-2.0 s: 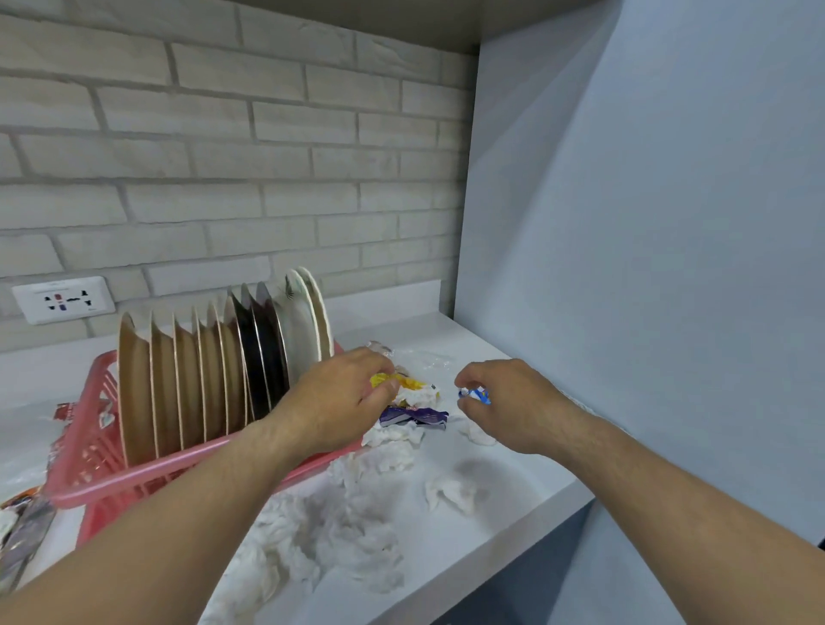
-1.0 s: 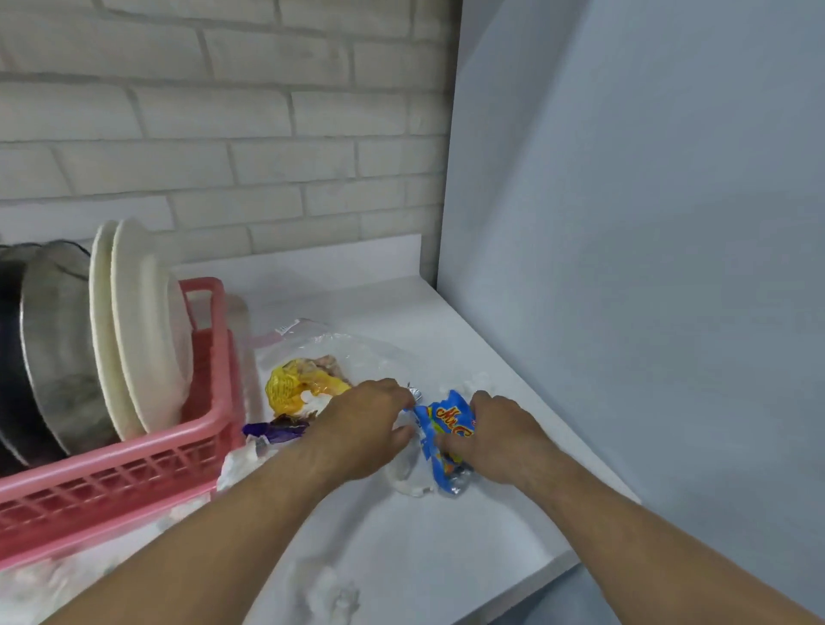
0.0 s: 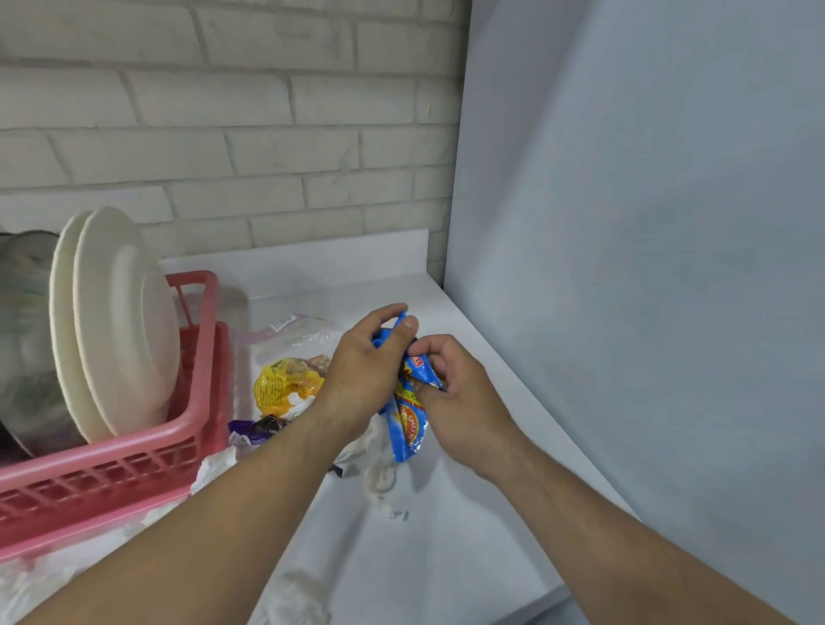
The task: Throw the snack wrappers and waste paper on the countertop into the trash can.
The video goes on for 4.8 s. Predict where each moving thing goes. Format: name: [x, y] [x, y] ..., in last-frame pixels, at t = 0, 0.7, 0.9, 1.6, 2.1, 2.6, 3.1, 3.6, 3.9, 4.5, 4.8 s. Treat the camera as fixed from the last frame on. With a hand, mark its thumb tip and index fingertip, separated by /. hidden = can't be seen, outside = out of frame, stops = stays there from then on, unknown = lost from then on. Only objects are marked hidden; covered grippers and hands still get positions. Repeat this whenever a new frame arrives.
blue snack wrapper: [406, 402] [380, 411] [384, 416] [351, 394] [340, 352] [342, 345] [357, 357] [390, 442] [409, 491] outside outside
small white paper scrap: [477, 396] [477, 396] [464, 409] hidden hidden [442, 394] [448, 416] [461, 451] [476, 468] outside outside
left hand: [409, 311]/[412, 300] [371, 350]/[372, 320] [349, 355]/[388, 349] [365, 368]/[345, 330] [336, 304]/[336, 315] [370, 313]/[342, 313] [344, 365]/[374, 359] [411, 516]/[404, 452] [408, 482]/[416, 477] outside/[291, 578] outside
right hand: [422, 385]/[407, 355] [444, 407]/[457, 361] [469, 410]/[457, 398] [413, 375]/[437, 403] [396, 410]/[404, 405] [436, 406]/[441, 413] [437, 420]/[441, 423] [458, 440]/[440, 454] [456, 460]/[462, 468] outside outside

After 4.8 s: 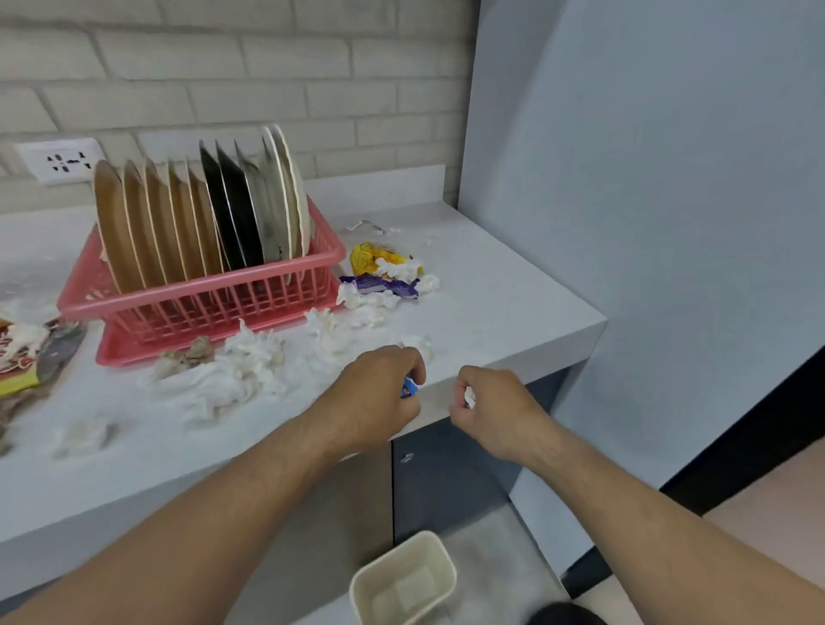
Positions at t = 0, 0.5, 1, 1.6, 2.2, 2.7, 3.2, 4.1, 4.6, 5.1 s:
blue snack wrapper: [409, 387] [428, 577] [405, 595] [413, 602] [413, 602] [413, 602] hidden hidden hidden hidden
yellow snack wrapper: [373, 258] [373, 258] [373, 258] [373, 258] [373, 258] [373, 258] [373, 258] [373, 258] [373, 258] [399, 257]
clear plastic wrapper with pink edge: [374, 231] [374, 231] [374, 231] [374, 231] [374, 231] [374, 231] [374, 231] [374, 231] [401, 241] [434, 204]
small white paper scrap: [469, 397] [481, 577] [456, 613] [416, 569] [422, 585] [422, 585] hidden hidden hidden hidden
left hand: [412, 393]/[421, 380] [417, 583]/[420, 570] [401, 601]/[400, 583] [392, 588]/[383, 577] [418, 541]/[407, 526] [469, 417]/[450, 393] [426, 304]/[416, 292] [405, 208]/[396, 206] [393, 207]/[388, 207] [412, 262]/[387, 249]
right hand: [456, 405]/[460, 408] [477, 585]/[478, 587] [456, 620]/[453, 619] [403, 581]/[414, 559] [445, 539]/[442, 511] [514, 400]/[506, 373] [483, 303]/[478, 286] [410, 221]/[414, 211] [435, 230]/[413, 211] [449, 205]/[464, 197]

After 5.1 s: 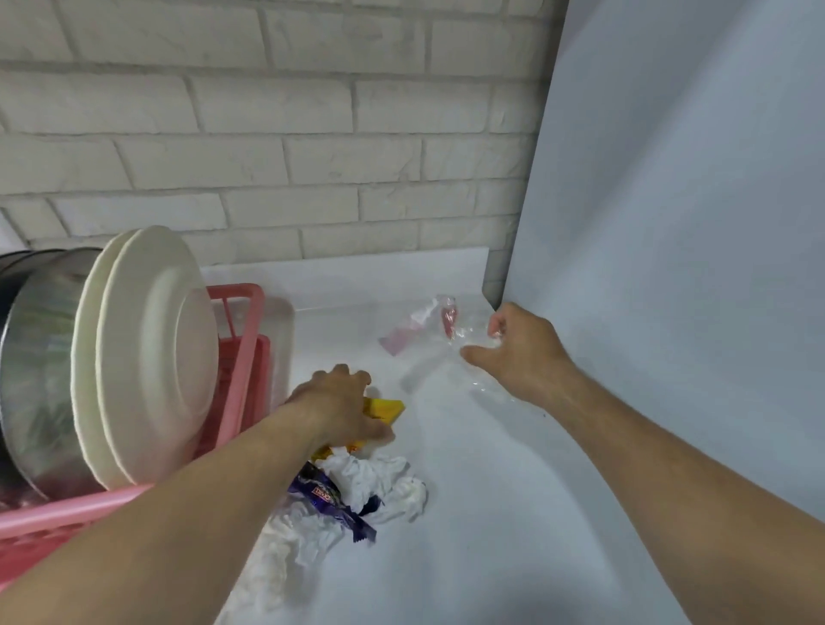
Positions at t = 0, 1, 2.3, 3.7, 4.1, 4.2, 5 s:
yellow snack wrapper: [374, 415] [342, 378] [355, 454] outside outside outside outside
clear plastic wrapper with pink edge: [445, 332] [500, 441] [512, 603] outside hidden hidden outside
small white tissue wad: [406, 496] [406, 496] [442, 500] outside hidden hidden outside
crumpled white tissue: [362, 474] [362, 474] [380, 469] hidden outside outside hidden
left hand: [391, 429]/[366, 386] [358, 393]/[346, 356] [393, 430]/[374, 429] outside/[224, 598] outside outside outside
right hand: [464, 349]/[491, 339] [515, 411]/[502, 411] [443, 488]/[456, 498] outside outside outside outside

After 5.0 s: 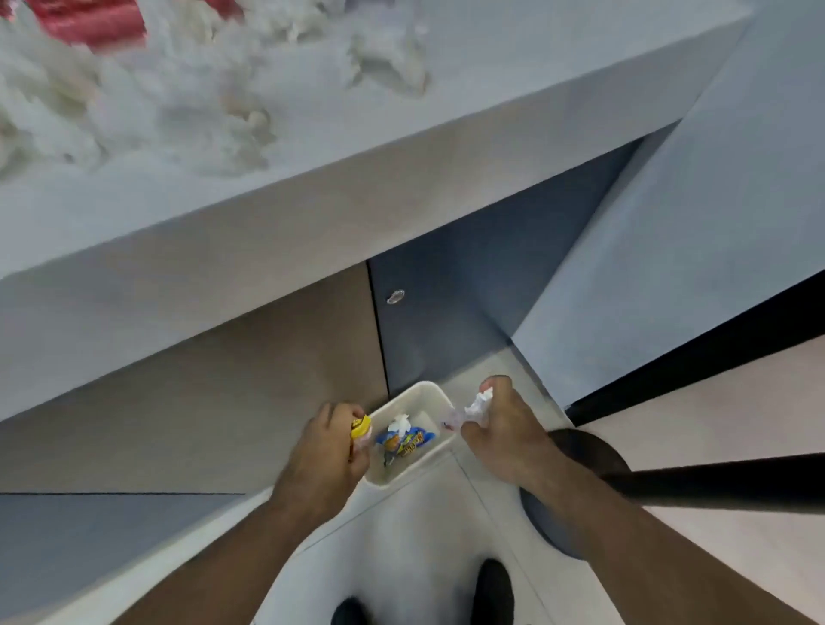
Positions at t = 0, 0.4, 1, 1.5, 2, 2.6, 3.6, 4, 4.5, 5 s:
yellow snack wrapper: [361, 428] [401, 441] [403, 453] stops
clear plastic wrapper with pink edge: [459, 416] [434, 436] [404, 427] stops
small white tissue wad: [481, 405] [446, 433] [419, 404] stops
small crumpled white tissue: [388, 58] [388, 58] [388, 58] [388, 58] [388, 58] [388, 58] outside hidden hidden hidden
crumpled white tissue: [290, 15] [290, 15] [290, 15] [290, 15] [290, 15] [290, 15] [290, 15] [290, 15] outside outside
stained white tissue: [249, 65] [249, 65] [249, 65] [249, 65] [249, 65] [249, 65] [249, 65] [249, 65] [249, 65] [292, 90]
left hand: [365, 441]/[363, 420] [390, 456]/[388, 417] [386, 424]/[380, 429] [402, 406]/[399, 401] [463, 161]/[449, 190] outside outside outside outside outside
right hand: [465, 424]/[479, 393] [435, 449]/[442, 420] [413, 431]/[413, 403] [432, 393]/[432, 388] [544, 173]/[530, 158] [422, 16]/[420, 5] outside outside outside outside

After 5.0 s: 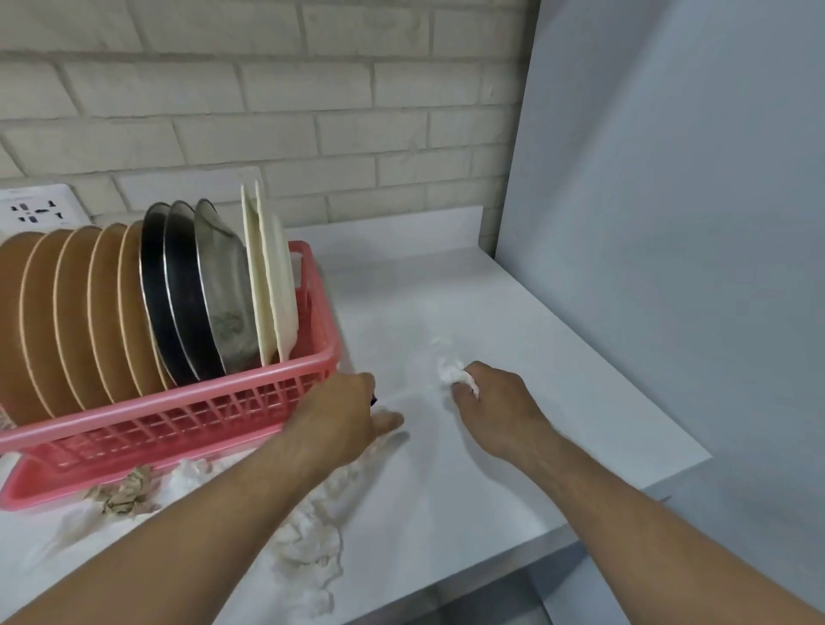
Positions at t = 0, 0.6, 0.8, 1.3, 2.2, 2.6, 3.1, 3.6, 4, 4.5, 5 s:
purple snack wrapper: [374, 401] [381, 397] [367, 401] [382, 602] hidden hidden outside stops
crumpled white tissue: [452, 370] [462, 423] [444, 450] [499, 619] outside outside outside outside stops
stained white tissue: [361, 457] [367, 534] [370, 567] outside hidden hidden hidden hidden hidden hidden hidden
left hand: [401, 411]/[368, 405] [382, 401]/[372, 403] [367, 408]/[380, 403] outside outside outside outside outside outside outside [190, 601]/[220, 563]
right hand: [460, 382]/[463, 398] [451, 438]/[456, 441] [432, 465]/[420, 447] outside outside outside outside outside outside outside outside

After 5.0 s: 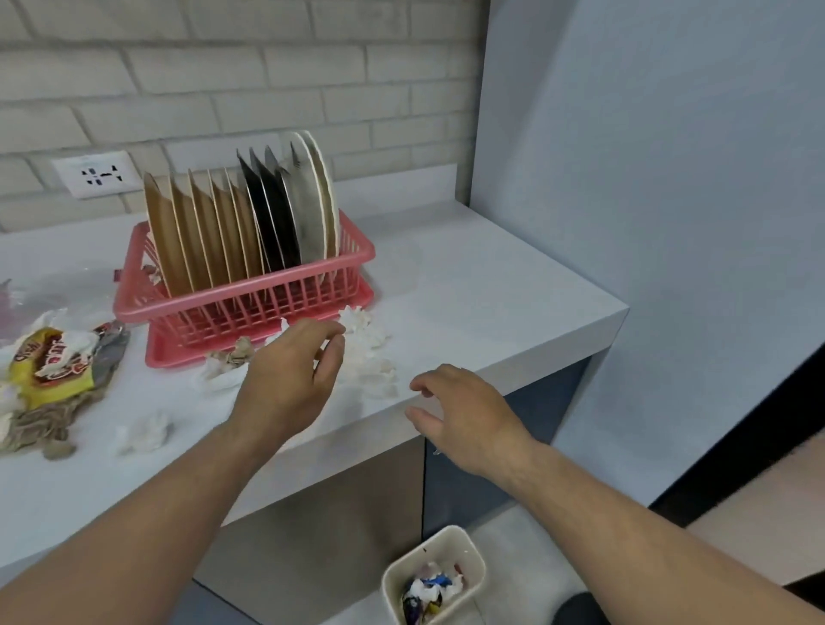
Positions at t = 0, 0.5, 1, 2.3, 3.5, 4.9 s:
large crumpled white tissue: [367, 361] [371, 356] [383, 322] [444, 284] [349, 357] [448, 336]
left hand: [335, 338]/[342, 331] [298, 323]/[309, 314] [332, 314]/[342, 306] [360, 305]/[364, 321] [262, 301]/[269, 315] [360, 337]/[368, 316]
right hand: [409, 403]/[407, 379] [388, 363]/[379, 346] [407, 311]/[391, 308] [450, 248]/[466, 274] [305, 357]/[328, 359] [463, 331]/[456, 328]

